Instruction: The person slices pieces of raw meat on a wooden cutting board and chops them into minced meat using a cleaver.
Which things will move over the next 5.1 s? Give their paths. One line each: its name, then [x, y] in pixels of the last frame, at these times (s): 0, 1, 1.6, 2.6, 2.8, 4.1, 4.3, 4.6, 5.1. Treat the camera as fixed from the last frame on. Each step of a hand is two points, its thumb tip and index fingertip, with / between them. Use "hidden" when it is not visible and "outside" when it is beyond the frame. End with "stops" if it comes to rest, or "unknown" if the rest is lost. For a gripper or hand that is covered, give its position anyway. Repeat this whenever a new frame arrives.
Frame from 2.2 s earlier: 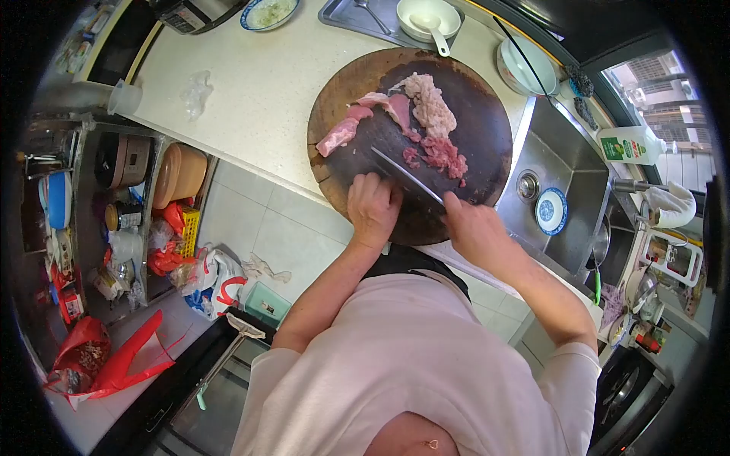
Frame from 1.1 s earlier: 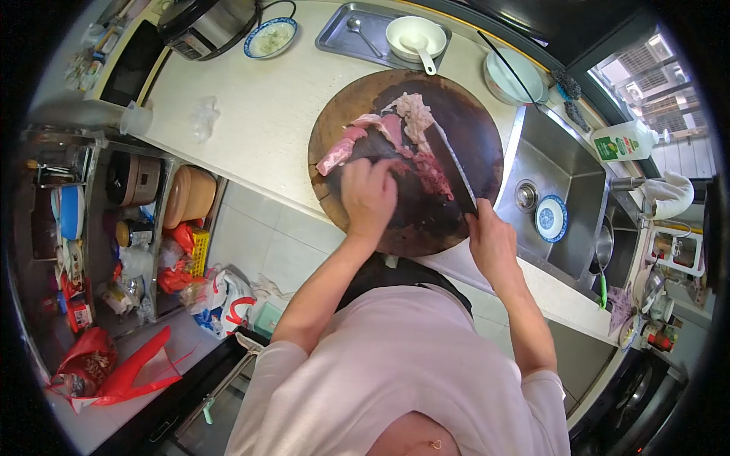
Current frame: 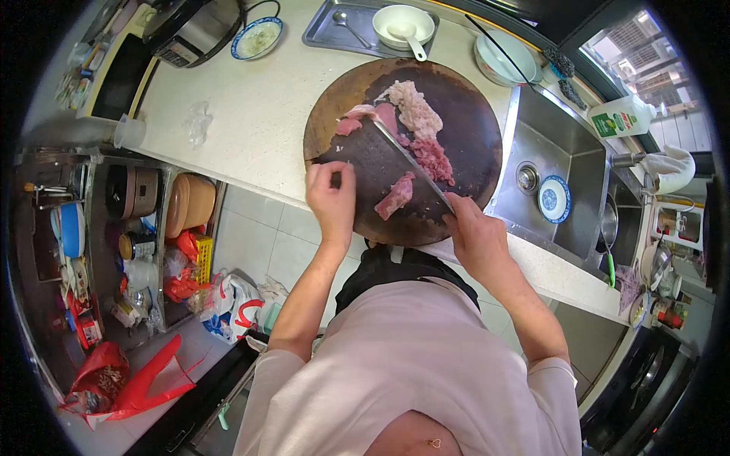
steel cleaver: [413, 164] hidden [437, 184] [404, 187] [397, 148] [373, 156] [393, 177] [415, 195] [391, 182]

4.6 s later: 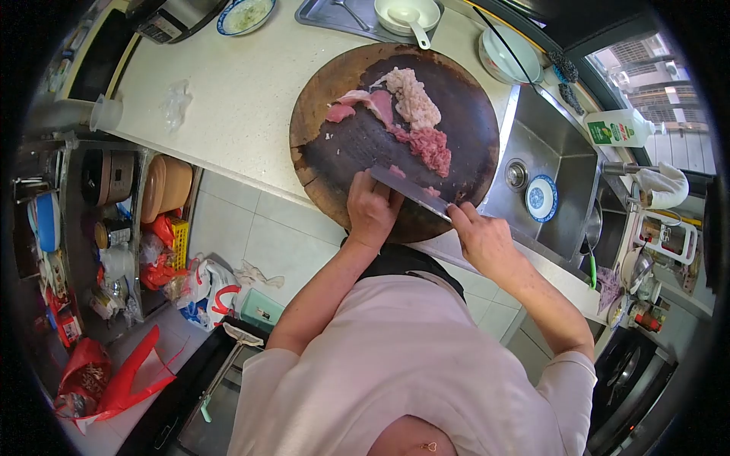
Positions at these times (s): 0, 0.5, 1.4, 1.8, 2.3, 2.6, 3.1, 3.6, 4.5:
steel cleaver: [409, 192] [386, 177] [379, 164] [396, 186] [385, 171] [408, 197] [377, 136] [405, 194] [407, 197]
left hand: [397, 185]/[397, 171] [396, 184]/[395, 176] [396, 186]/[394, 175] [400, 183]/[399, 175] [396, 190]/[393, 180] [396, 191]/[398, 179] [391, 186]/[390, 186] [395, 187]/[394, 175] [392, 192]/[394, 178]
right hand: [463, 231]/[453, 213] [442, 214]/[431, 192] [433, 204]/[423, 183] [448, 224]/[438, 205] [441, 210]/[432, 192] [458, 236]/[446, 216] [423, 179]/[419, 166] [452, 234]/[445, 219] [455, 234]/[451, 222]

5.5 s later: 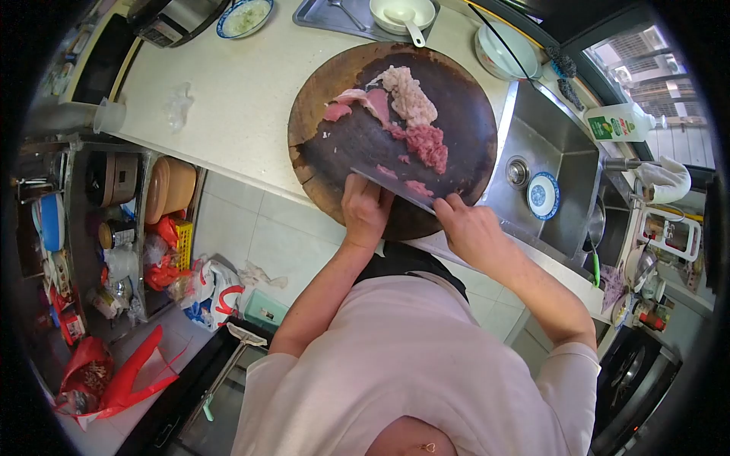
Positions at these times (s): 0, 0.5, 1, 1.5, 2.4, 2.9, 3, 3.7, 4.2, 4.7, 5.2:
steel cleaver: [394, 188] [376, 143] [399, 191] [336, 168] [335, 163] [386, 142] [389, 154] [372, 182] [364, 180] [367, 145] [365, 157]
left hand: [388, 185]/[387, 173] [385, 186]/[383, 179] [383, 187]/[381, 172] [380, 185]/[379, 176] [377, 188]/[379, 180] [366, 189]/[356, 181] [372, 191]/[364, 184] [379, 188]/[380, 176] [379, 185]/[381, 172] [375, 185]/[376, 180] [379, 188]/[378, 182]
right hand: [451, 225]/[444, 212] [421, 179]/[415, 165] [456, 225]/[448, 211] [395, 181]/[389, 171] [397, 180]/[393, 171] [437, 189]/[441, 175] [439, 190]/[438, 176] [435, 218]/[426, 205] [427, 207]/[417, 193] [422, 179]/[419, 167] [424, 187]/[420, 174]

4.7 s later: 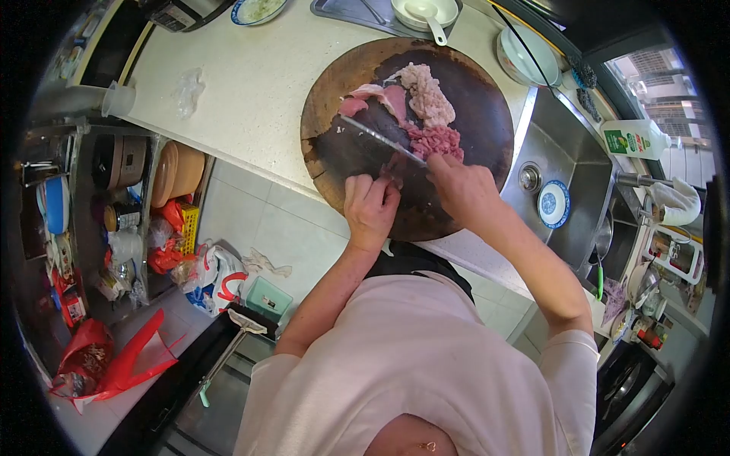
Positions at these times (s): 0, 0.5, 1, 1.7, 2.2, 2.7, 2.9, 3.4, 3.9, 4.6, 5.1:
steel cleaver: [382, 144] [379, 155] [405, 189] [390, 186] [345, 168] [370, 163] [413, 160] [404, 194] [376, 174] [375, 187] [356, 178]
right hand: [437, 183]/[434, 170] [438, 190]/[435, 177] [461, 220]/[447, 201] [452, 219]/[442, 201] [410, 193]/[401, 178] [430, 195]/[427, 185] [457, 199]/[459, 188] [457, 234]/[450, 218] [433, 210]/[420, 186] [442, 228]/[431, 206] [421, 217]/[415, 203]

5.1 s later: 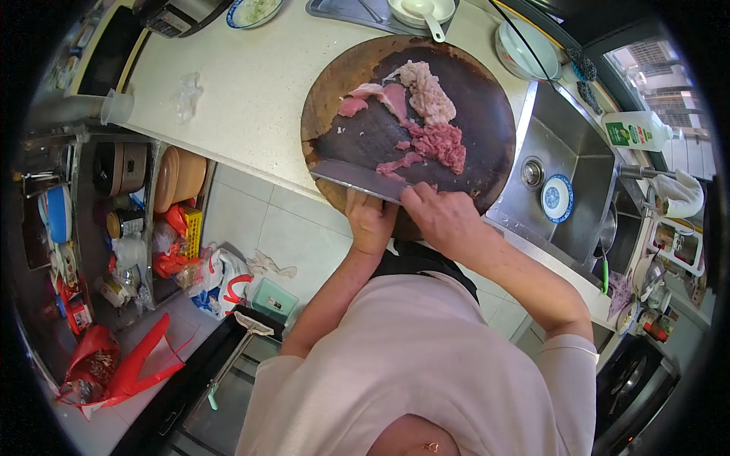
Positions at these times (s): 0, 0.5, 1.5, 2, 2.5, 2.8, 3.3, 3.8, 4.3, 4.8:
steel cleaver: [358, 179] [358, 167] [373, 153] [396, 191] [379, 174] [400, 188] [379, 160] [409, 200] [341, 174] [395, 196]
right hand: [424, 216]/[419, 203] [425, 192]/[418, 179] [428, 188]/[430, 181] [457, 225]/[448, 212] [437, 208]/[441, 199] [453, 223]/[446, 207] [437, 198]/[435, 188] [472, 238]/[465, 221] [410, 198]/[393, 181] [462, 226]/[453, 215]

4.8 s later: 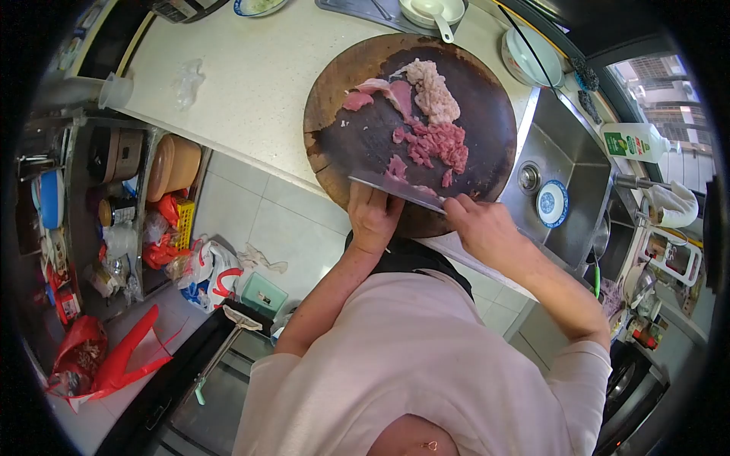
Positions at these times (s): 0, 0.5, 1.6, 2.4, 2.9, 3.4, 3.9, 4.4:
steel cleaver: [397, 192] [368, 152] [391, 185] [406, 199] [386, 188] [386, 189] [376, 142] [395, 190]
left hand: [394, 188]/[394, 174] [392, 189]/[392, 183] [395, 188]/[394, 179] [395, 193]/[394, 178] [395, 192]/[394, 177] [392, 192]/[393, 184] stops
right hand: [463, 224]/[454, 213] [429, 185]/[422, 171] [446, 218]/[434, 198] [459, 235]/[452, 221] [443, 222]/[435, 209] [451, 223]/[444, 209] [422, 185]/[425, 174] [453, 225]/[446, 212]

